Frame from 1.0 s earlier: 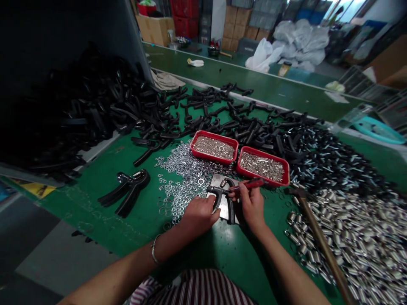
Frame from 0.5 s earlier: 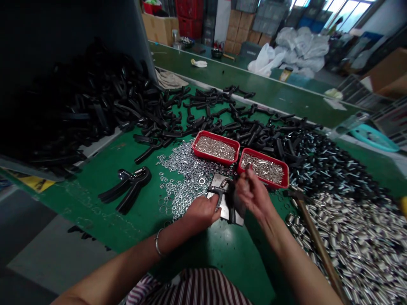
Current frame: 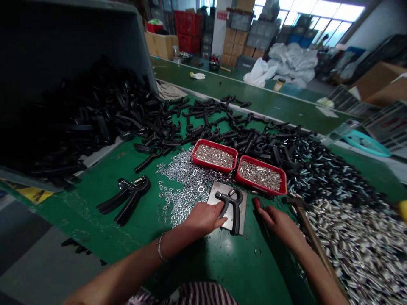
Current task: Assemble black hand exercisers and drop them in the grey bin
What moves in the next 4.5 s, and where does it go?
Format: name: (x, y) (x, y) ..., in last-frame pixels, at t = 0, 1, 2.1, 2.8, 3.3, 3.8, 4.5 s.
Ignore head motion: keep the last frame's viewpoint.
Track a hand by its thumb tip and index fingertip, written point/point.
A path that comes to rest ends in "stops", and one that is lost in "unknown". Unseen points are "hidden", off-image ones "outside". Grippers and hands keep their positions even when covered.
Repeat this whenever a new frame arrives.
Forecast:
black hand exerciser: (231, 208) (230, 206) (233, 212) (237, 217) (241, 219) (237, 218) (238, 216)
wooden-handled hammer: (316, 243) (316, 243) (316, 243) (326, 244) (340, 244) (292, 242) (283, 241)
left hand: (224, 218)/(220, 208) (210, 151)/(210, 153) (234, 201)/(230, 201) (233, 208)/(232, 207) (234, 209)/(235, 205) (210, 153)/(209, 155) (238, 195)/(238, 195)
right hand: (261, 208)/(265, 213) (225, 156)/(225, 157) (237, 207)/(234, 209) (313, 234)/(310, 226) (321, 233)/(320, 229) (281, 248)/(274, 222) (276, 240)/(272, 219)

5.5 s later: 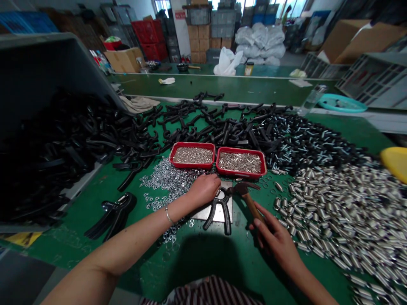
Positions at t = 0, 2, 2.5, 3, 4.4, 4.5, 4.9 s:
black hand exerciser: (221, 207) (104, 216) stops
wooden-handled hammer: (259, 220) hidden (327, 237) stops
small steel spring: hidden hidden hidden (243, 181) (235, 188) (234, 190) (228, 198)
left hand: (219, 185)/(217, 187) (93, 218)/(93, 214) (141, 183)/(145, 185) (198, 190)/(199, 191) (132, 167)/(133, 167) (129, 163)/(131, 161) (115, 156)/(119, 154)

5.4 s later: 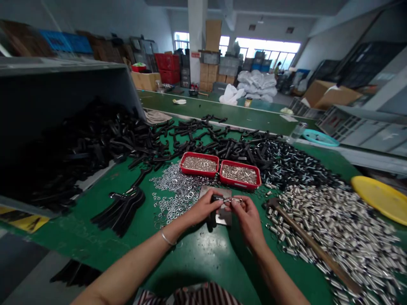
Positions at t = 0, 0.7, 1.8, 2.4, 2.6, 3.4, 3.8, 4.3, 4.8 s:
black hand exerciser, built up from one handle: (213, 209) (215, 224) (226, 205) (231, 203) (225, 201) (217, 193) (219, 196) (218, 198) (222, 190)
small steel spring: (229, 202) (228, 210) (222, 189) (227, 185) (221, 184) (212, 174) (216, 176) stops
black-headed adjusting screw: hidden hidden hidden hidden hidden (256, 179) (229, 188) (229, 191) (225, 187)
left hand: (225, 202)/(223, 198) (225, 216)/(224, 211) (229, 190)/(228, 192) (236, 189)/(236, 189) (229, 184)/(228, 187) (219, 173)/(219, 178) (224, 176)/(226, 180) (226, 177)/(226, 182) (221, 177)/(222, 179)
right hand: (234, 200)/(235, 198) (226, 209)/(226, 207) (234, 197)/(230, 199) (236, 201)/(232, 193) (246, 200)/(242, 193) (259, 178)/(261, 175) (235, 186)/(238, 183) (234, 196)/(229, 188) (224, 186)/(226, 187)

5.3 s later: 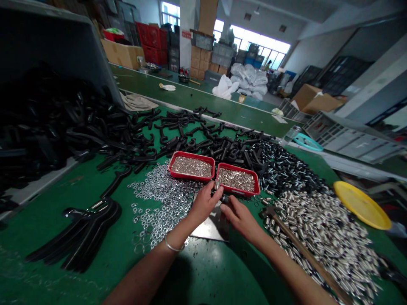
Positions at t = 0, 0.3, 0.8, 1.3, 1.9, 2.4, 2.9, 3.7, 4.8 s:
wooden-handled hammer: (304, 252) (304, 252) (304, 252) (304, 252) (304, 252) (296, 239) (299, 236) (257, 234) (267, 238)
black hand exerciser, built up from one handle: (222, 206) (223, 204) (224, 207) (220, 215) (213, 216) (213, 216) (212, 216) (212, 216) (209, 237)
small steel spring: (216, 186) (219, 186) (221, 191) (219, 196) (222, 211) (222, 211) (221, 210) (220, 219) hidden
left hand: (222, 189)/(221, 192) (224, 190)/(225, 194) (226, 192)/(226, 196) (223, 200)/(221, 204) (230, 181)/(230, 182) (230, 181)/(233, 178) (215, 204)/(214, 205) (214, 228)/(213, 197) (112, 163)/(113, 153)
right hand: (223, 203)/(223, 210) (223, 208)/(224, 212) (228, 205)/(220, 215) (223, 214)/(221, 221) (275, 231)/(267, 226) (285, 234)/(285, 231) (281, 217)/(282, 218) (242, 220)/(237, 219) (215, 211)/(211, 217)

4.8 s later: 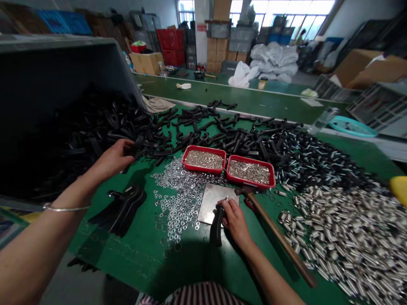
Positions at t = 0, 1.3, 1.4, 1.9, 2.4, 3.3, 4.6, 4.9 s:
black hand exerciser, built up from one handle: (217, 224) (224, 231) (224, 232) (217, 215) (217, 215) (217, 216) (217, 216) (220, 214)
black plastic handle with curved end: (130, 149) (211, 228) (211, 229) (211, 203) (211, 203) (212, 204) hidden hidden
left hand: (137, 156)/(138, 148) (233, 234)/(227, 210) (233, 236)/(226, 210) (233, 175)/(232, 176) (240, 169)/(240, 169) (210, 191)/(217, 190) (220, 202)/(220, 204) (221, 205)/(220, 206)
right hand: (223, 200)/(220, 206) (229, 214)/(226, 218) (226, 214)/(224, 217) (247, 173)/(249, 174) (246, 168)/(243, 170) (236, 200)/(234, 203) (255, 209)/(259, 211) (259, 220)/(256, 211)

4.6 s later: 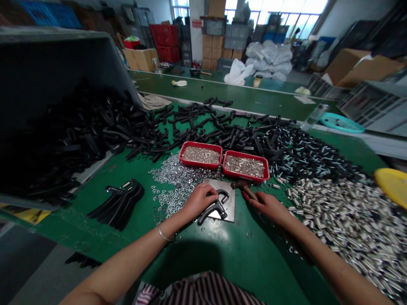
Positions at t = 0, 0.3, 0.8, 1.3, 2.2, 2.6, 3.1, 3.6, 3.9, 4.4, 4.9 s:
red-handled screwdriver: (249, 200) (249, 200) (249, 200) (249, 200) (235, 180) (243, 179) (233, 181) (254, 216) (252, 212) (250, 205) (250, 205)
wooden-handled hammer: (268, 213) (268, 219) (259, 219) (287, 219) (307, 224) stops
black hand exerciser, built up from one handle: (214, 208) (217, 206) (218, 207) (218, 200) (221, 202) (220, 199) (203, 199) (223, 205) (214, 202) (187, 200) (204, 216)
small steel spring: (225, 199) hidden hidden hidden hidden (217, 186) (200, 187) (220, 192) (210, 187) (203, 188) hidden
left hand: (217, 195)/(217, 197) (218, 197)/(217, 199) (216, 210)/(214, 184) (209, 194)/(207, 179) (218, 206)/(218, 191) (215, 202)/(217, 190) (195, 203)/(197, 188) (219, 209)/(220, 193) (208, 198)/(211, 186) (192, 197)/(197, 194) (209, 213)/(210, 207)
right hand: (251, 201)/(254, 203) (254, 210)/(251, 202) (240, 212)/(240, 213) (276, 203)/(277, 200) (232, 181)/(232, 181) (241, 181)/(242, 183) (230, 181)/(230, 180) (256, 210)/(247, 200) (238, 202)/(233, 200) (216, 197)/(213, 200) (221, 208)/(220, 212)

